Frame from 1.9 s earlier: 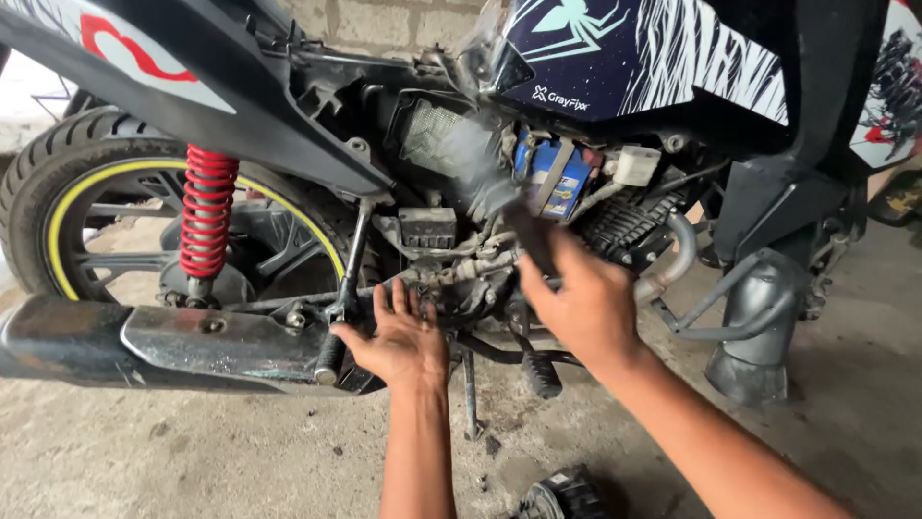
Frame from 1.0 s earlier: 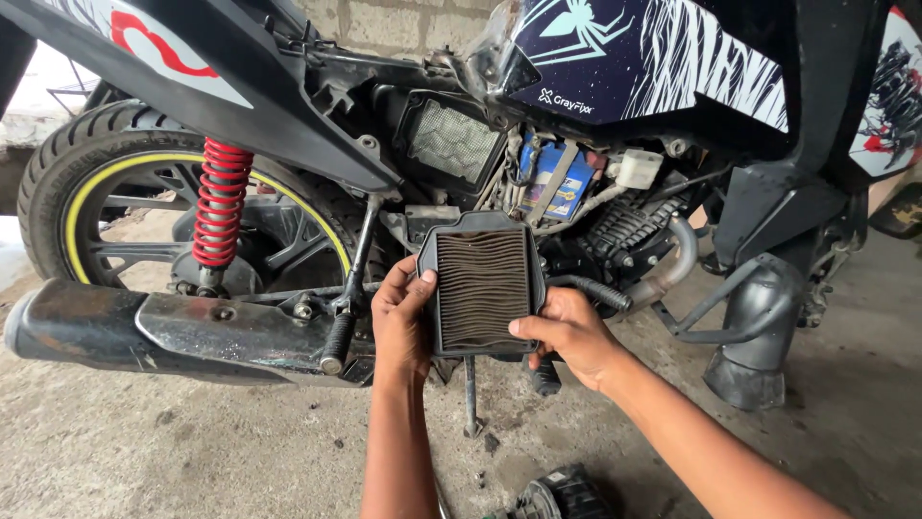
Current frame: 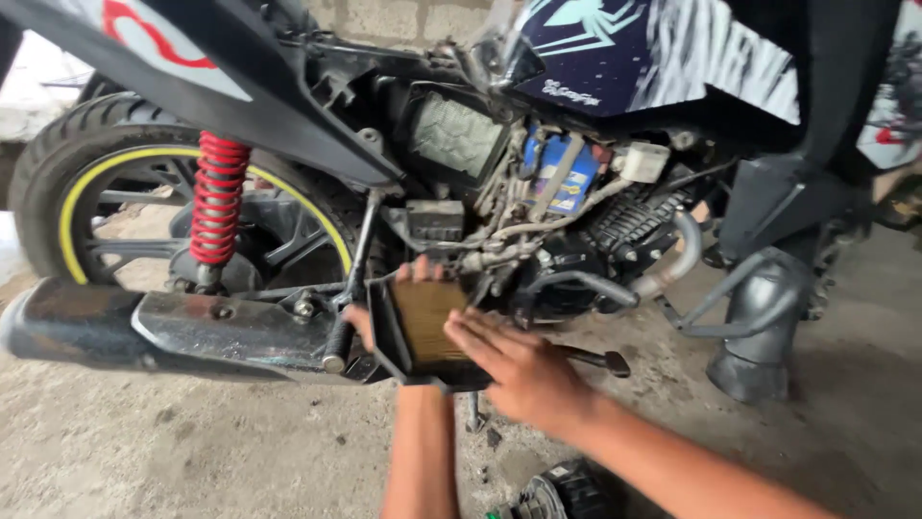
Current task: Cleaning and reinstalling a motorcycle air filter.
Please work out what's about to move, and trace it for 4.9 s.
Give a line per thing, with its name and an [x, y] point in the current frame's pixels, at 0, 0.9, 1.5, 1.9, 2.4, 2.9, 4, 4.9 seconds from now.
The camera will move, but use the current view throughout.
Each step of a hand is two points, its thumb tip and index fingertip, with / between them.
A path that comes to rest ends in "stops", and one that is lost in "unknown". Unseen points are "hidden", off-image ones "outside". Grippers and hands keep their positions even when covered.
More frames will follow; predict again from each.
pleated air filter with grey frame: [429, 326] [500, 184] [512, 261] [494, 279] [419, 268] [407, 268] [409, 327] [480, 305]
left hand: [345, 327]/[401, 283] [344, 330]/[406, 267] [349, 318]/[415, 247] [375, 292]/[430, 254] [366, 257]/[397, 267] [342, 275]/[384, 260] [350, 304]/[395, 275] [427, 291]/[436, 285]
right hand: [514, 348]/[482, 287] [533, 290]/[515, 242] [535, 299]/[533, 268] [518, 314]/[523, 290] [453, 290]/[422, 271] [430, 294]/[398, 262] [454, 358]/[432, 315] [517, 321]/[513, 300]

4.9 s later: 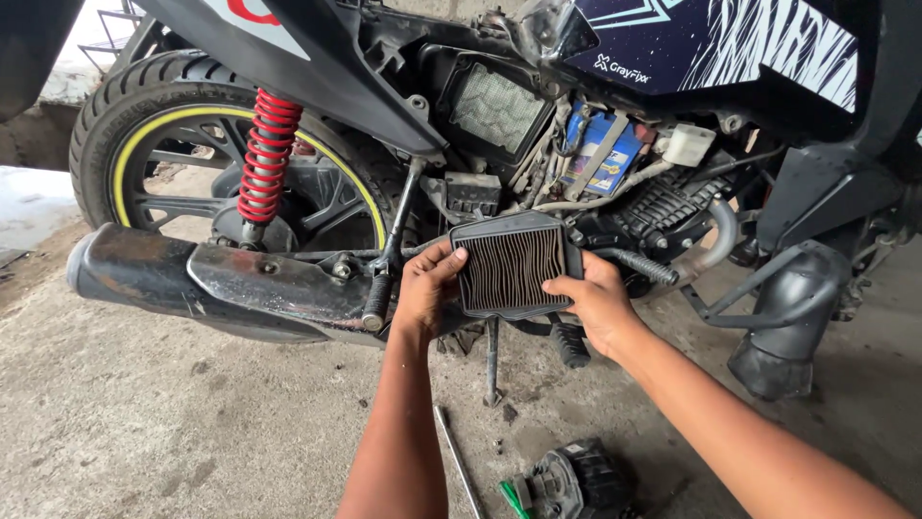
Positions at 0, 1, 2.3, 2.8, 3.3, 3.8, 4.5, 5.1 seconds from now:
pleated air filter with grey frame: [513, 267] [517, 267] [510, 258] [520, 275] [538, 249] [523, 122] [479, 108] [480, 112]
left hand: [463, 249]/[471, 245] [497, 256]/[497, 240] [466, 226]/[474, 222] [467, 231]/[473, 235] [456, 242]/[466, 252] [504, 154]/[502, 158] [495, 177]/[470, 144] [514, 206]/[504, 178]
right hand: [548, 285]/[545, 265] [532, 265]/[547, 264] [542, 245]/[547, 232] [547, 252]/[552, 226] [551, 249]/[567, 217] [542, 122]/[561, 96] [486, 101]/[498, 72] [493, 115]/[497, 91]

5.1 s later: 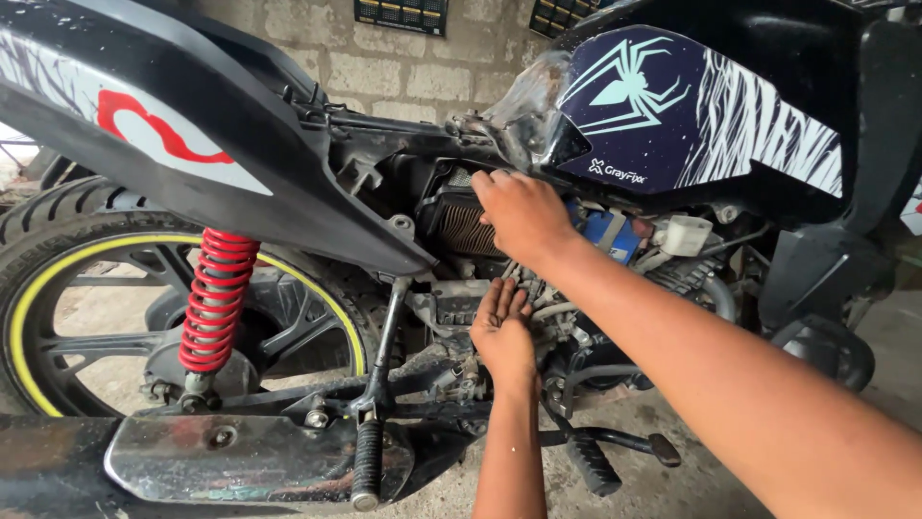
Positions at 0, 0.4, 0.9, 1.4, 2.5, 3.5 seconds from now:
pleated air filter with grey frame: [470, 219] [466, 217] [460, 216] [460, 211] [463, 197] [475, 215]
left hand: [516, 313]/[498, 278] [521, 312]/[511, 276] [516, 305]/[513, 282] [513, 304]/[514, 288] [460, 215]/[434, 183] [471, 209]/[446, 200]
right hand: [484, 220]/[488, 195] [480, 214]/[485, 183] [486, 192]/[482, 178] [485, 190]/[485, 168] [503, 232]/[501, 189] [505, 243]/[500, 200]

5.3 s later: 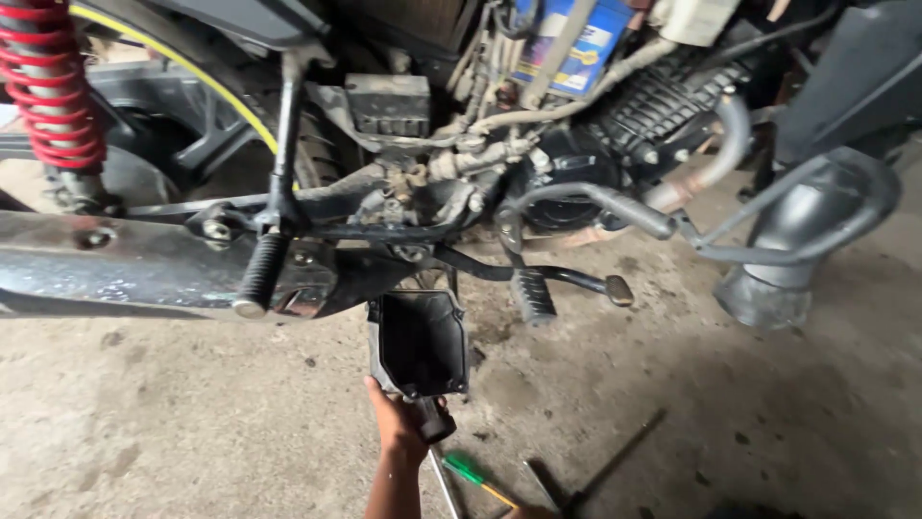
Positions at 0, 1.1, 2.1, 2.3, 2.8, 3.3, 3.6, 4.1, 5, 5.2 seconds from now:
black plastic airbox cover: [419, 346] [455, 388] [473, 376] [449, 371] [471, 379] [450, 381] [469, 382] [456, 387] [444, 355] [420, 363]
purple striped cloth: hidden [440, 347] [447, 336] [449, 342] [452, 348] [444, 352] [441, 352] [439, 347] [417, 439] [438, 415]
left hand: [367, 378]/[421, 377] [398, 416]/[453, 407] [413, 403]/[465, 396] [397, 406]/[443, 389] [412, 407]/[463, 399] [402, 409]/[453, 403] [413, 409]/[463, 400] [405, 414]/[465, 412] [443, 406]/[438, 398] [392, 408]/[429, 393]
right hand: outside/[515, 504] [448, 337]/[452, 336] [467, 325]/[437, 300] [475, 327]/[442, 297] [474, 334]/[461, 311] [458, 336]/[438, 308] [462, 332]/[452, 310] [461, 323]/[462, 319] [437, 419]/[424, 420] [444, 380]/[434, 376]

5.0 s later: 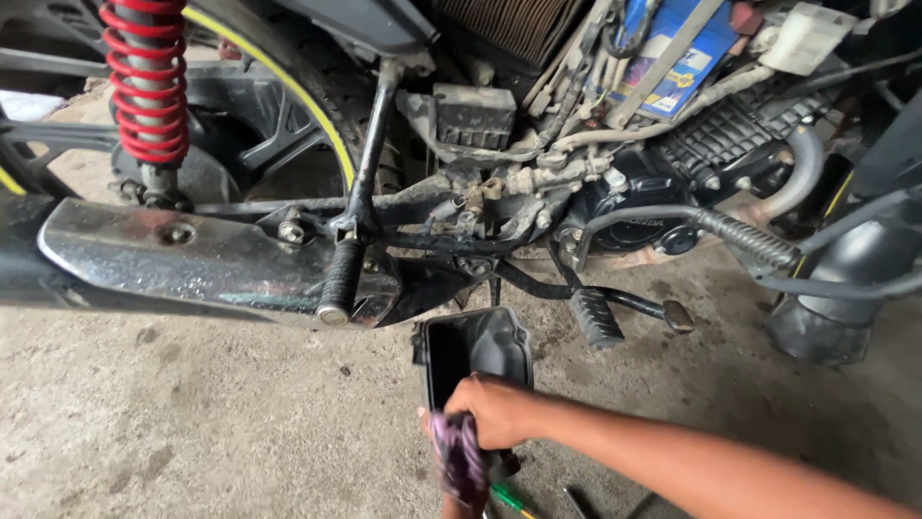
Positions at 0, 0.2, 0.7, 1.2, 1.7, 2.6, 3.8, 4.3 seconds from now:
black plastic airbox cover: [473, 368] [449, 374] [471, 375] [472, 374] [470, 378] [509, 372] [481, 349] [480, 361]
purple striped cloth: [458, 453] [487, 429] [465, 357] [479, 353] [491, 350] hidden hidden [520, 365]
left hand: [471, 420]/[463, 410] [420, 418]/[456, 405] [419, 409]/[467, 396] [418, 407]/[450, 391] [418, 415]/[460, 405] [449, 398]/[485, 388] [450, 394]/[457, 400] [433, 407]/[471, 411]
right hand: [479, 433]/[465, 433] [494, 394]/[484, 389] [495, 351]/[480, 338] [509, 416]/[509, 413] [523, 367]/[494, 346] [483, 372]/[484, 358] [482, 407]/[465, 367] [527, 354]/[523, 336]

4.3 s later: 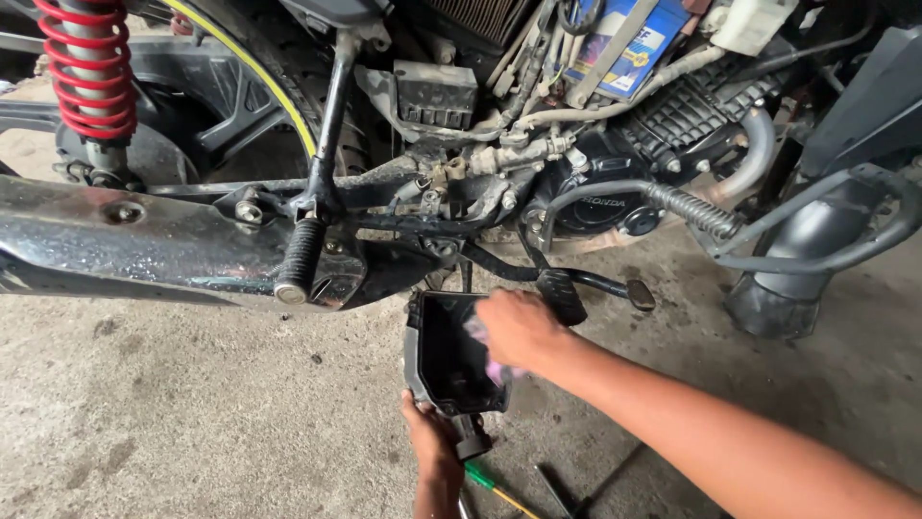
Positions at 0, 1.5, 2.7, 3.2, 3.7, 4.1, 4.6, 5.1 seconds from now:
black plastic airbox cover: [455, 353] [473, 351] [479, 364] [473, 341] [447, 339] [445, 335] [416, 347] [439, 338]
purple striped cloth: [493, 353] [474, 383] [489, 355] [494, 414] [479, 379] [484, 366] [521, 395] [506, 423]
left hand: [410, 401]/[447, 402] [422, 385]/[465, 384] [432, 399]/[475, 403] [447, 378]/[485, 377] [429, 377]/[459, 363] [424, 373]/[453, 353] [399, 383]/[421, 362] [419, 383]/[443, 367]
right hand: [499, 343]/[495, 325] [502, 380]/[474, 383] [503, 356]/[496, 346] [513, 409]/[500, 413] [503, 389]/[495, 386] [485, 371]/[482, 363] [516, 398]/[525, 393] [501, 437]/[487, 409]

